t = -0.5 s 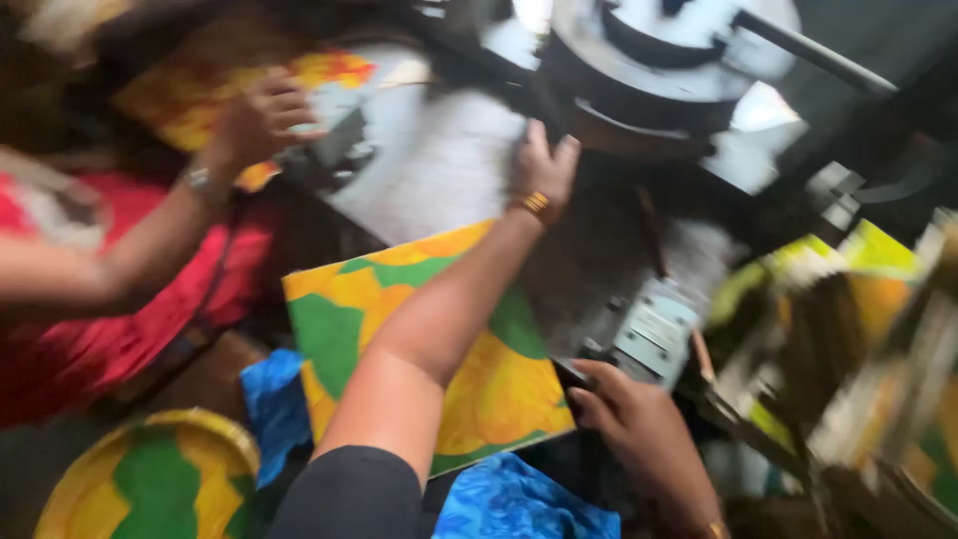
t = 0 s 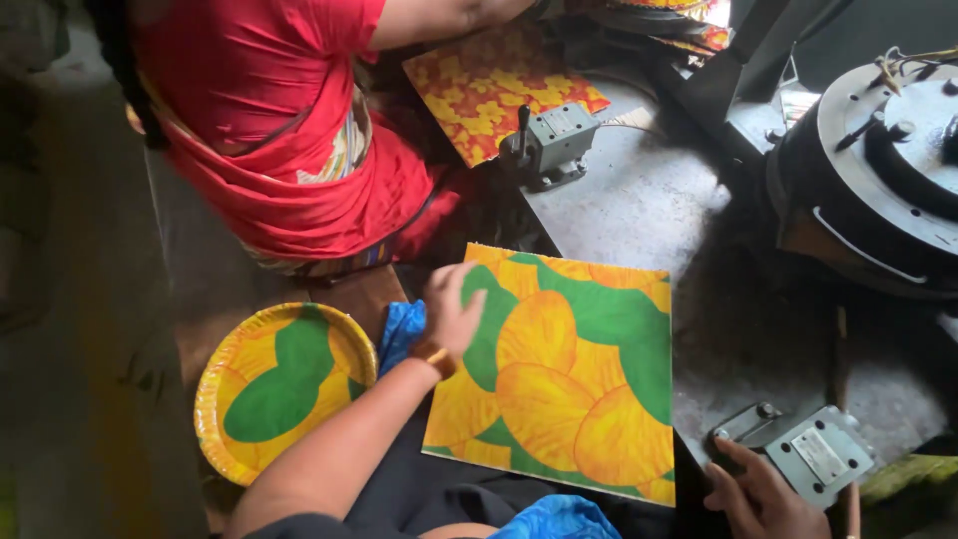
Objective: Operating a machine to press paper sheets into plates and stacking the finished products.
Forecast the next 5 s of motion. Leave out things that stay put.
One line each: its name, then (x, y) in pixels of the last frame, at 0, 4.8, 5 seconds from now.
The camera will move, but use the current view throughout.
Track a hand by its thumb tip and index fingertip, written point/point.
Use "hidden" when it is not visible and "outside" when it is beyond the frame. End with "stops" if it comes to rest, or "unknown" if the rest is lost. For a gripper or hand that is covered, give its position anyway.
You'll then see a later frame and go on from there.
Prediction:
yellow and green paper plate sheet: (557, 371) (592, 354) (591, 361)
left hand: (485, 293)/(477, 263) (494, 351)/(483, 319) (492, 355)/(484, 324)
right hand: (710, 473)/(725, 448) (883, 432)/(874, 425) (871, 440)/(868, 432)

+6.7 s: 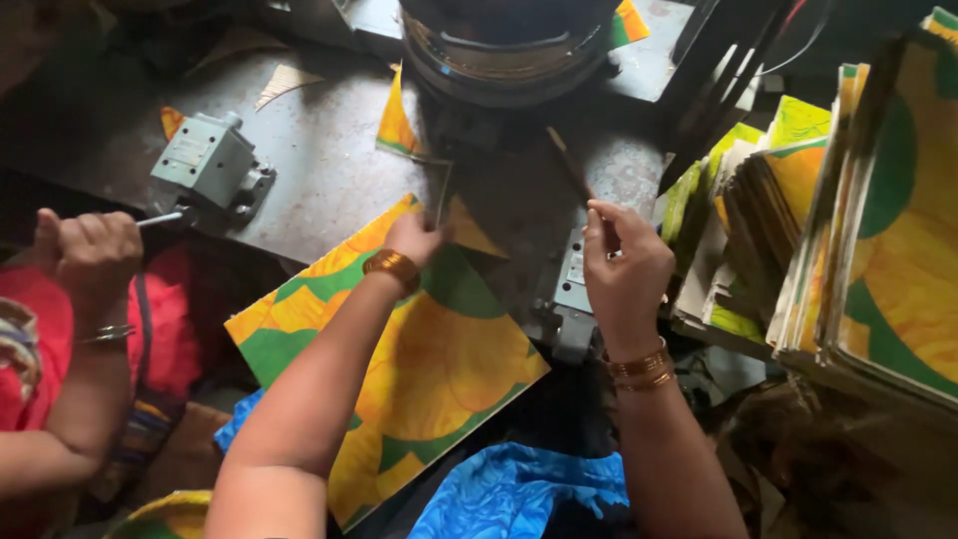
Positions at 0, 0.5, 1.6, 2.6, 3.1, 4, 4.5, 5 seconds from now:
yellow and green paper plate: (506, 52) (516, 42) (248, 484) outside outside stops
yellow and green paper plate sheet: (392, 356) (392, 356) (392, 356) (331, 376) (360, 293) hidden hidden hidden
yellow paper offcut: (419, 157) (388, 151) stops
left hand: (450, 228)/(437, 231) (534, 116)/(529, 38) outside outside (381, 446)/(381, 434) (366, 427)/(363, 424) stops
right hand: (591, 214)/(594, 200) (596, 225)/(598, 208) (535, 337)/(528, 330) (501, 386)/(489, 374) (535, 248)/(531, 248) (562, 23)/(556, 29) (576, 48)/(568, 44) (571, 4)/(570, 14)

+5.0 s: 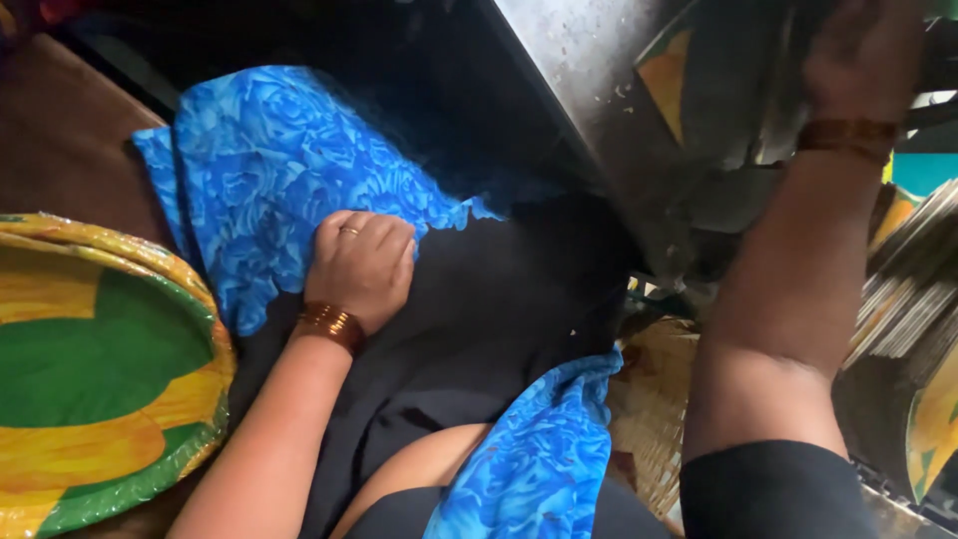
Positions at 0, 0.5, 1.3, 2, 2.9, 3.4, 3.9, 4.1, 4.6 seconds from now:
left hand: (412, 246)/(413, 237) (415, 247)/(416, 236) (426, 239)/(426, 230) (400, 239)/(401, 231) (393, 237)/(398, 231) (396, 241)/(399, 231) (401, 242)/(405, 235) (398, 239)/(400, 231) (400, 232)/(401, 224)
right hand: outside (826, 25)/(835, 23) (735, 331)/(719, 283) (713, 335)/(711, 277) (713, 332)/(710, 275) (718, 340)/(717, 283) (722, 337)/(721, 278) (723, 338)/(723, 279) (877, 355)/(894, 357)

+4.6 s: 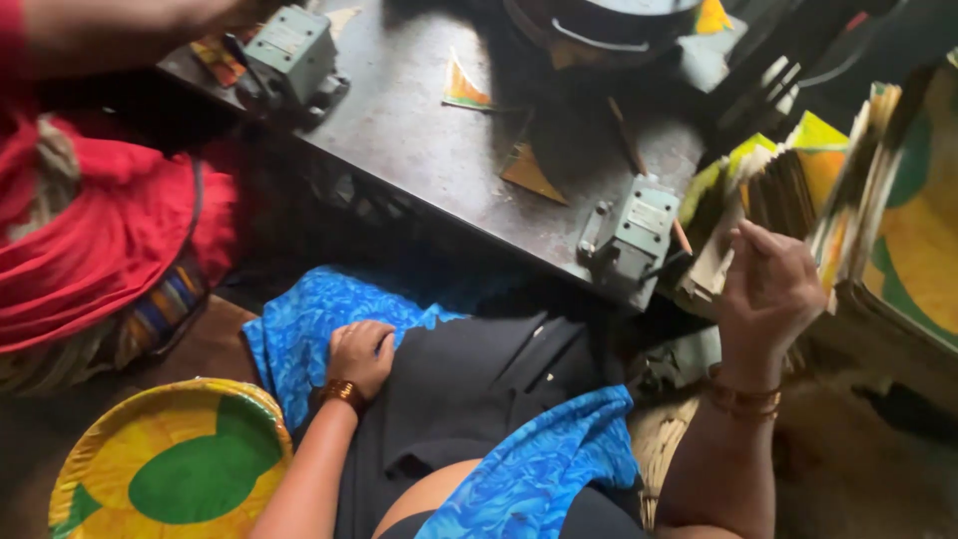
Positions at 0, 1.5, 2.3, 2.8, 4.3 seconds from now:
yellow and green paper plate sheet: (614, 42) (614, 42) (614, 42) (614, 42) (654, 35)
bundle of yellow and green sheets: hidden (658, 133) (444, 277) (439, 287) (439, 287)
left hand: (392, 337)/(393, 332) (386, 354)/(385, 348) (311, 351)/(293, 343) (286, 314)/(272, 294) (599, 124)/(605, 59)
right hand: (743, 236)/(744, 229) (661, 373)/(643, 345) (576, 270)/(579, 260) (656, 196)/(656, 183) (654, 186)/(654, 184)

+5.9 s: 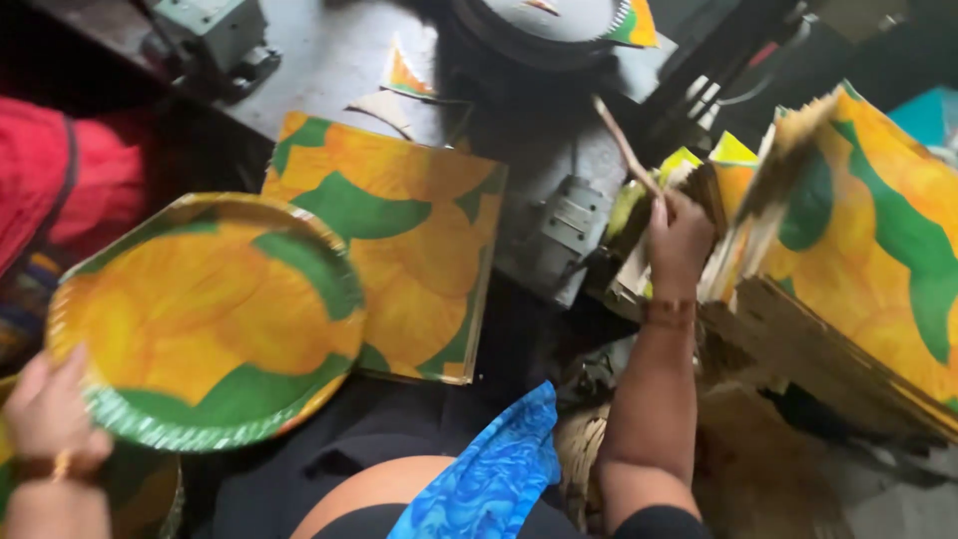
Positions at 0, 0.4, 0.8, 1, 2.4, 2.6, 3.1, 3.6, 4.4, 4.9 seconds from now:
yellow and green paper plate sheet: (207, 322) (117, 388) (17, 463) (70, 461) (9, 466) stops
bundle of yellow and green sheets: (386, 247) (386, 247) (386, 247) (386, 247) (344, 250) (341, 246) (332, 250) (324, 250) (355, 252) (356, 257)
yellow and green paper plate sheet: hidden hidden hidden hidden hidden hidden (288, 247) (277, 232) hidden hidden
thin wooden stick: (632, 157) (701, 90) hidden hidden hidden hidden (513, 161) stops
right hand: (659, 200)/(664, 191) (703, 134)/(712, 118) (634, 131)/(634, 118) (550, 208)/(549, 199) (415, 331)/(424, 307) (426, 322)/(443, 287) (454, 302)/(466, 273) (445, 306)/(442, 288) unknown

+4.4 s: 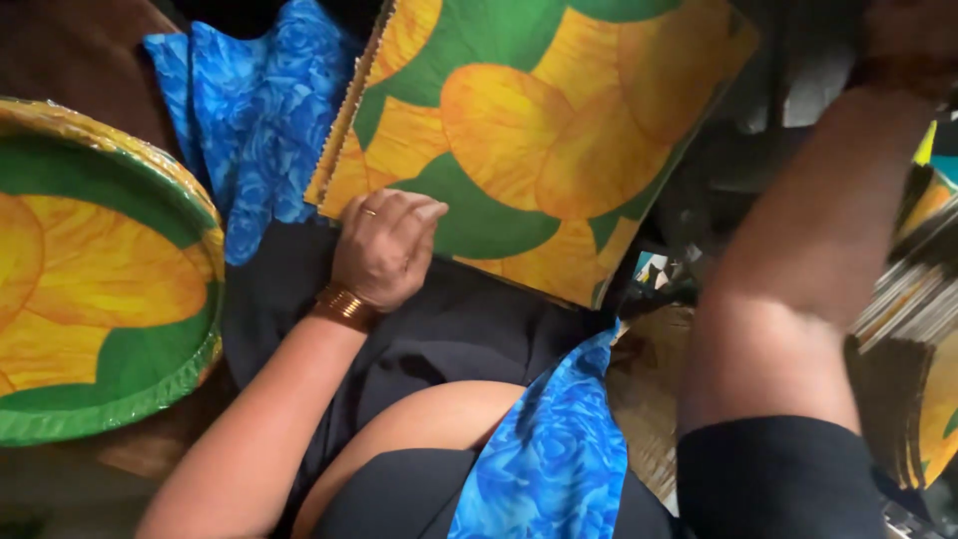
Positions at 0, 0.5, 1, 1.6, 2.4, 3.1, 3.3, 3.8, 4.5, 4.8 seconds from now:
left hand: (431, 222)/(441, 205) (422, 226)/(435, 208) (423, 229)/(437, 214) (422, 239)/(434, 228) (418, 239)/(430, 231) (416, 236)/(428, 228) (416, 236)/(427, 230) (413, 235)/(426, 229) (397, 223)/(402, 191) (345, 186)/(314, 137)

